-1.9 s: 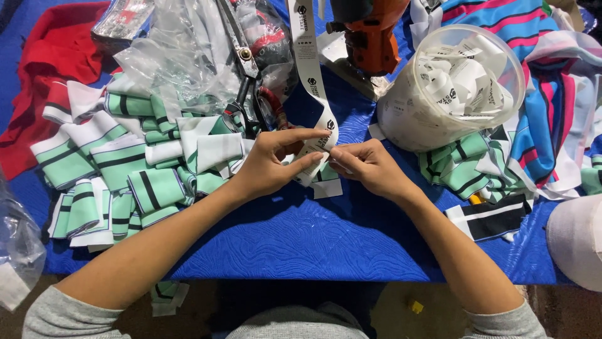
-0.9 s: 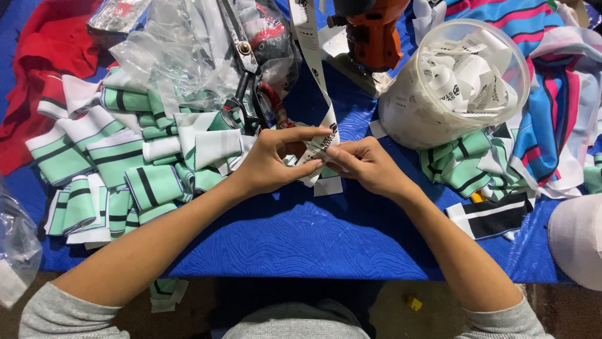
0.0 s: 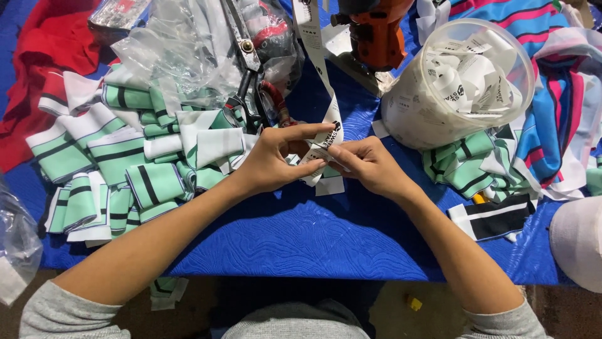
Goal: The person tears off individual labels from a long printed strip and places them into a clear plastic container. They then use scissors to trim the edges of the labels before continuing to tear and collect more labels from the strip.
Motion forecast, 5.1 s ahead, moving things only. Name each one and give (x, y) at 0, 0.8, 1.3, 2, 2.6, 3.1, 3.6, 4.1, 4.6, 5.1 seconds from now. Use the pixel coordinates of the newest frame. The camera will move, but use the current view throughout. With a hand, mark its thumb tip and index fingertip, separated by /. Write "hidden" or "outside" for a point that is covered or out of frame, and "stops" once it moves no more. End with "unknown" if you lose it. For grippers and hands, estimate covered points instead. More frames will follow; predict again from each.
long white printed label strip: (321, 73) (320, 73) (320, 74) (312, 58) (319, 80) (323, 99) (314, 80) (310, 93) (325, 98) (319, 100)
short white label piece: hidden hidden hidden (305, 154) (491, 65) (459, 67) stops
thread snips wrapped in white cloth: hidden hidden hidden (347, 123) (358, 129) stops
left hand: (322, 166)/(334, 124) (322, 168)/(334, 126) (324, 167)/(334, 124) (322, 150)/(316, 95) (328, 163)/(335, 147) (335, 211)/(354, 190) (332, 170)/(332, 109) (306, 129)/(311, 105) (332, 183)/(342, 162) (327, 165)/(322, 111)
right hand: (325, 149)/(321, 171) (324, 150)/(327, 176) (324, 152)/(328, 175) (326, 143)/(330, 139) (505, 61)/(507, 60) (423, 86)/(452, 126) (344, 145)/(355, 150) (303, 187)/(320, 197) (371, 156)/(356, 176) (343, 136)/(342, 140)

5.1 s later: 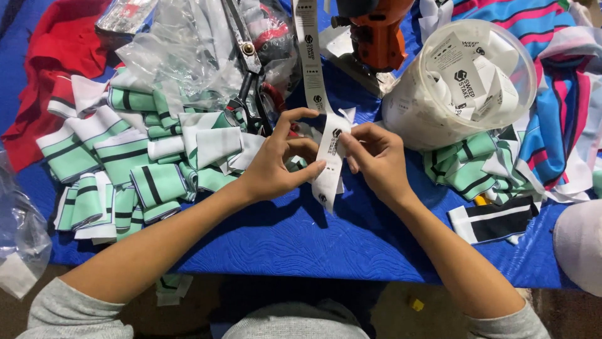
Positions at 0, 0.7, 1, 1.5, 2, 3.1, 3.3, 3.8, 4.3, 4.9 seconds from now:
long white printed label strip: (318, 102) (313, 89) (313, 95) (305, 93) (306, 99) (312, 108) (300, 110) (309, 111) (315, 113) (315, 113)
thread snips wrapped in white cloth: (349, 122) (349, 122) (348, 125) (354, 138) (369, 152) (348, 178) (353, 154) (351, 152) (347, 158) (341, 168)
left hand: (325, 166)/(320, 113) (315, 138)/(314, 115) (318, 152)/(314, 112) (303, 139)/(294, 103) (301, 137)/(296, 104) (313, 158)/(312, 131) (300, 145)/(305, 135) (312, 154)/(312, 130) (315, 165)/(320, 136) (313, 170)/(320, 138)
right hand: (342, 137)/(341, 141) (317, 171)/(321, 176) (347, 144)/(347, 115) (327, 149)/(342, 167) (345, 170)/(342, 178) (322, 196)/(335, 197) (335, 161)/(340, 169) (349, 142)/(350, 170) (346, 157)/(332, 166) (345, 168)/(329, 179)

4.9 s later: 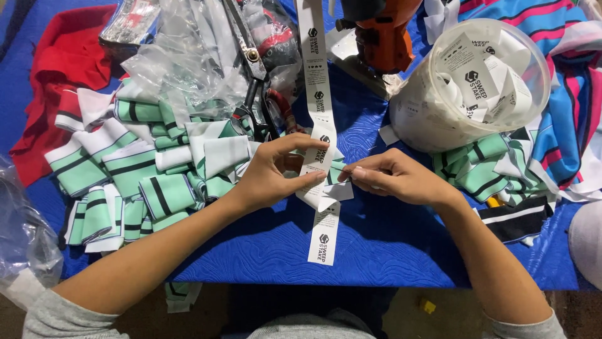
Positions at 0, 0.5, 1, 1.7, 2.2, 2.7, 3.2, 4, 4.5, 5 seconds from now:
thread snips wrapped in white cloth: (352, 174) (340, 178) (338, 178) (336, 178) (335, 177) (334, 178) (333, 178) (332, 177) stops
right hand: (354, 174)/(338, 185) (338, 177)/(333, 196) (337, 176)/(327, 191) (339, 177)/(330, 193) (337, 176)/(329, 194) (338, 177)/(340, 201) stops

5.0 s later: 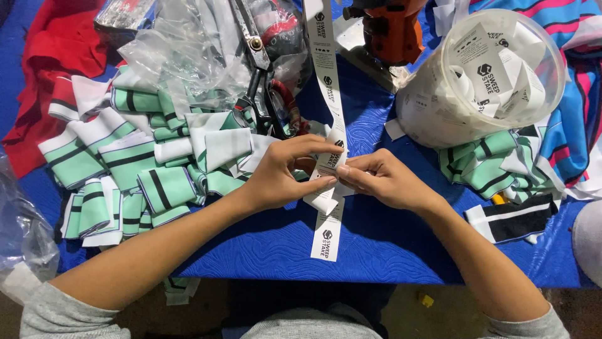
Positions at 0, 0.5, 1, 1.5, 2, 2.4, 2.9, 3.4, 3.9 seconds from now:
long white printed label strip: (336, 109) (335, 110) (337, 110) (336, 111) (336, 111) (323, 47) (323, 47) (323, 47) (325, 66)
thread snips wrapped in white cloth: (338, 172) (338, 172) (340, 172) (339, 172) (339, 172) (366, 141) (394, 143) stops
longer white label piece: hidden hidden hidden hidden hidden (325, 184) (326, 178) (343, 149) (345, 163)
left hand: (331, 179)/(341, 147) (332, 180)/(341, 148) (333, 179)/(342, 148) (333, 179)/(342, 148) (334, 182)/(344, 149) (324, 156)/(323, 118) (322, 146)/(324, 119) (339, 176)/(336, 170) (334, 168)/(324, 157)
right hand: (339, 172)/(342, 195) (338, 173)/(336, 195) (337, 173)/(340, 195) (336, 172)/(335, 193) (334, 172)/(342, 197) (351, 144)/(352, 130) (326, 180)/(328, 174) (349, 155)/(354, 126) (321, 189)/(328, 169)

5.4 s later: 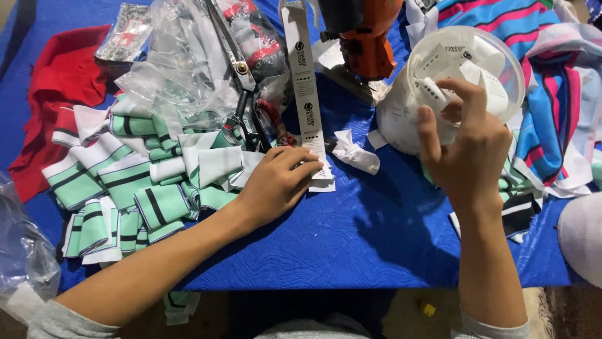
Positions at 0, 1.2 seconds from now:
long white printed label strip: (305, 92) (308, 110)
longer white label piece: (433, 94) (454, 95)
left hand: (311, 178)/(320, 166) (328, 225)/(330, 207)
right hand: (425, 107)/(443, 85) (329, 171)/(333, 190)

